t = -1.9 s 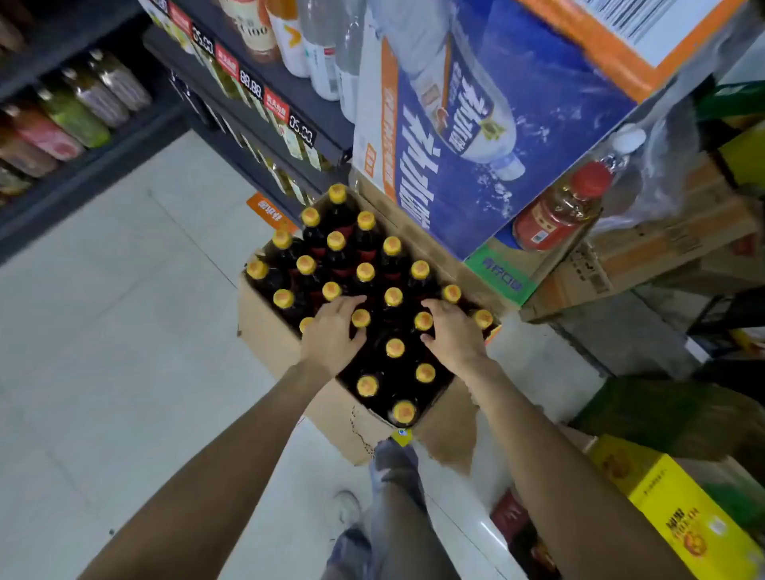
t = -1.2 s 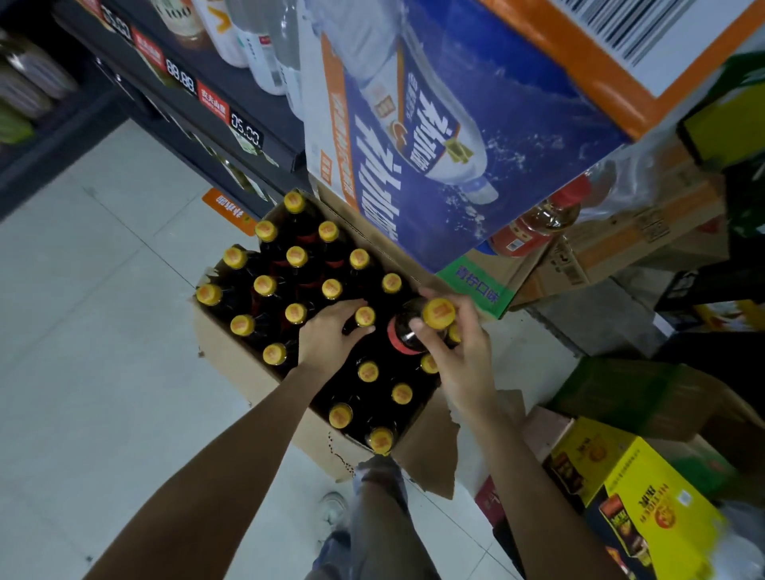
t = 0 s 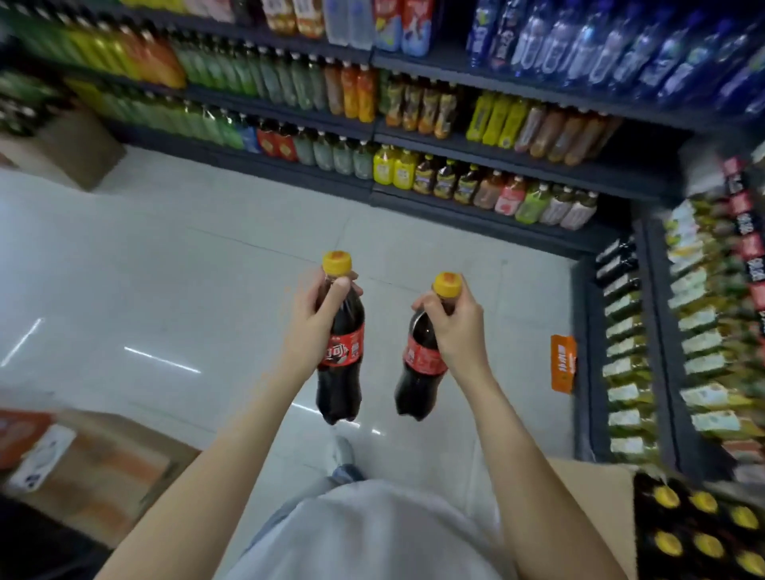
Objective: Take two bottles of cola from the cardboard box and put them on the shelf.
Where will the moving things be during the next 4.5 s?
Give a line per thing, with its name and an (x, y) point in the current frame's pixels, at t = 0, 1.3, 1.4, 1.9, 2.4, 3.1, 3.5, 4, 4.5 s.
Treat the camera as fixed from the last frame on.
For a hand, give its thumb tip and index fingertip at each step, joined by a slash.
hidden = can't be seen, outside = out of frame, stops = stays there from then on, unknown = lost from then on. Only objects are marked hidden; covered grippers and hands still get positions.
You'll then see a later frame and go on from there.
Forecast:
cola bottle with yellow cap: (341, 341) outside outside outside outside outside outside hidden hidden
cola bottle with yellow cap: (427, 349) outside outside outside outside outside outside hidden hidden
left hand: (346, 276)/(357, 281) outside outside outside outside outside outside (322, 81)/(327, 78) (457, 236)/(462, 244)
right hand: (425, 293)/(429, 297) outside outside outside outside outside outside (324, 114)/(341, 115) (430, 308)/(439, 313)

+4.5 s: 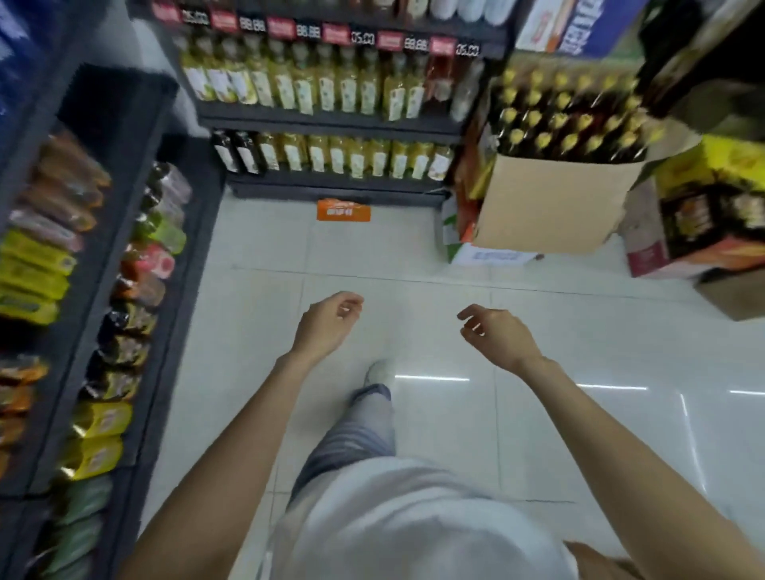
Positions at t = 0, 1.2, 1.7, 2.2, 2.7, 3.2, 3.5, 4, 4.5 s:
cola bottle with yellow cap: hidden (571, 135) (571, 132) (651, 20) (572, 103) outside outside hidden hidden
cola bottle with yellow cap: hidden (595, 143) (617, 100) (680, 26) (591, 77) (326, 412) outside hidden hidden
left hand: (357, 308)/(364, 302) (571, 139)/(570, 119) (570, 143)/(564, 124) (642, 28)/(628, 14) (530, 60)/(523, 73) outside/(271, 576) unknown
right hand: (465, 326)/(459, 316) (604, 149)/(579, 133) (613, 114)/(607, 93) (676, 20)/(666, 25) (555, 44)/(545, 66) (288, 455)/(242, 383) outside unknown

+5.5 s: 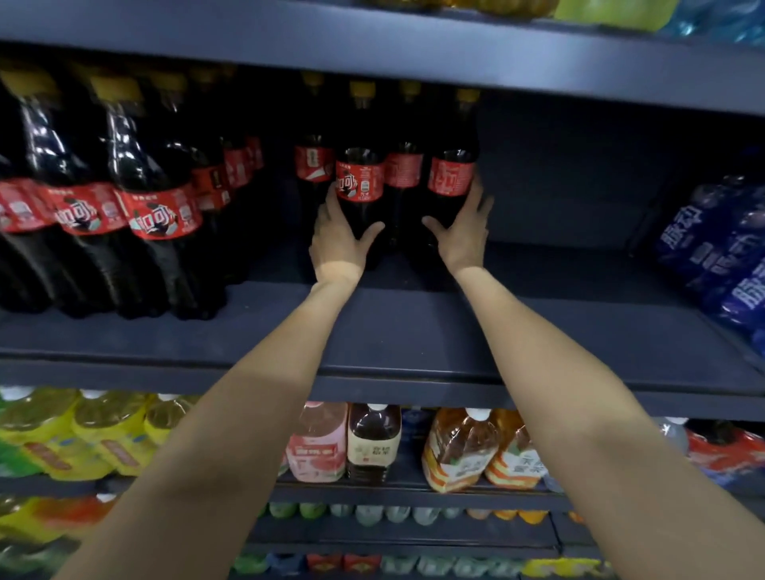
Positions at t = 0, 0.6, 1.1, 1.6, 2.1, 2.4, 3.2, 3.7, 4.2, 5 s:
left hand: (381, 219)/(330, 183) (473, 286)/(467, 259) outside outside unknown
right hand: (428, 218)/(476, 172) (536, 298)/(547, 261) outside unknown

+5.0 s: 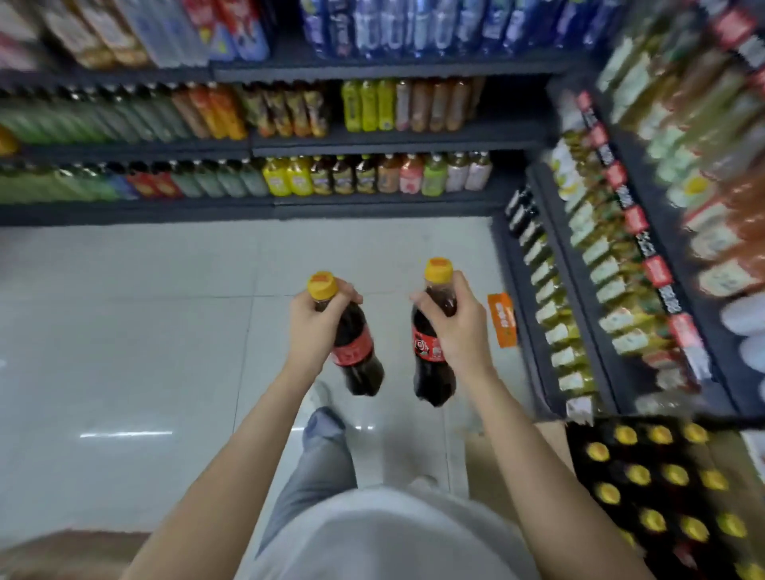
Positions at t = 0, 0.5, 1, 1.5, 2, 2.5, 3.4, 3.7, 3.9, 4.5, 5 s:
cola bottle with yellow cap: (348, 337) (20, 164) outside outside outside outside outside outside outside hidden hidden
cola bottle with yellow cap: (435, 335) (114, 125) outside outside outside outside outside outside outside hidden hidden
left hand: (353, 291)/(360, 301) (4, 112)/(24, 130) outside outside outside outside outside outside outside (209, 223)/(219, 227) (405, 334)/(414, 340)
right hand: (409, 292)/(426, 297) (83, 105)/(116, 92) outside outside outside outside outside outside outside (195, 295)/(212, 296) (354, 467)/(374, 476)

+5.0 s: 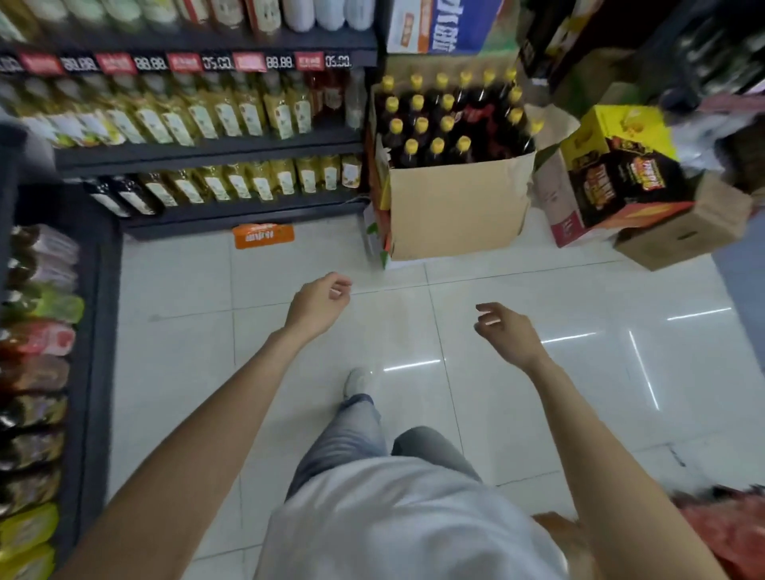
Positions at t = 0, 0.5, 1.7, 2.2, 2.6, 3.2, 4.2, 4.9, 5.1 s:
cola bottle with yellow cap: (435, 152) (435, 152) (450, 148) (477, 3) (382, 109) outside hidden hidden hidden
cola bottle with yellow cap: (461, 151) (461, 151) (487, 121) (504, 55) (392, 125) outside hidden hidden hidden
left hand: (345, 294)/(348, 286) (431, 150)/(424, 139) (454, 157)/(437, 141) (471, 42)/(450, 12) (347, 115)/(301, 111) outside unknown
right hand: (478, 324)/(477, 309) (492, 158)/(488, 145) (481, 135)/(487, 114) (499, 65)/(493, 29) (386, 131)/(352, 91) outside unknown

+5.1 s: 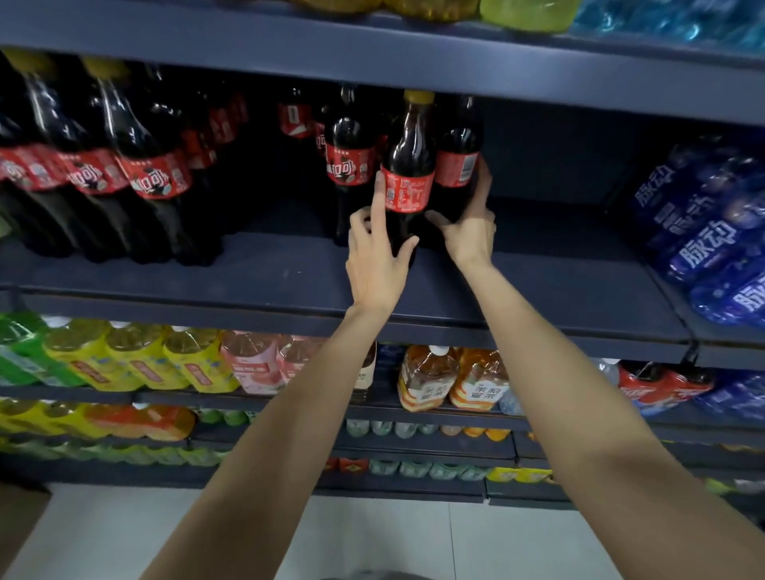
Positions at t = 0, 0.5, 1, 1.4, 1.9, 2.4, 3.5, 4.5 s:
cola bottle with yellow cap: (408, 179) (412, 173) (546, 232) hidden hidden hidden hidden hidden
left hand: (413, 235)/(372, 176) (414, 236)/(376, 183) (658, 438)/(678, 429) outside outside unknown
right hand: (430, 213)/(480, 165) (443, 230)/(470, 182) outside outside unknown

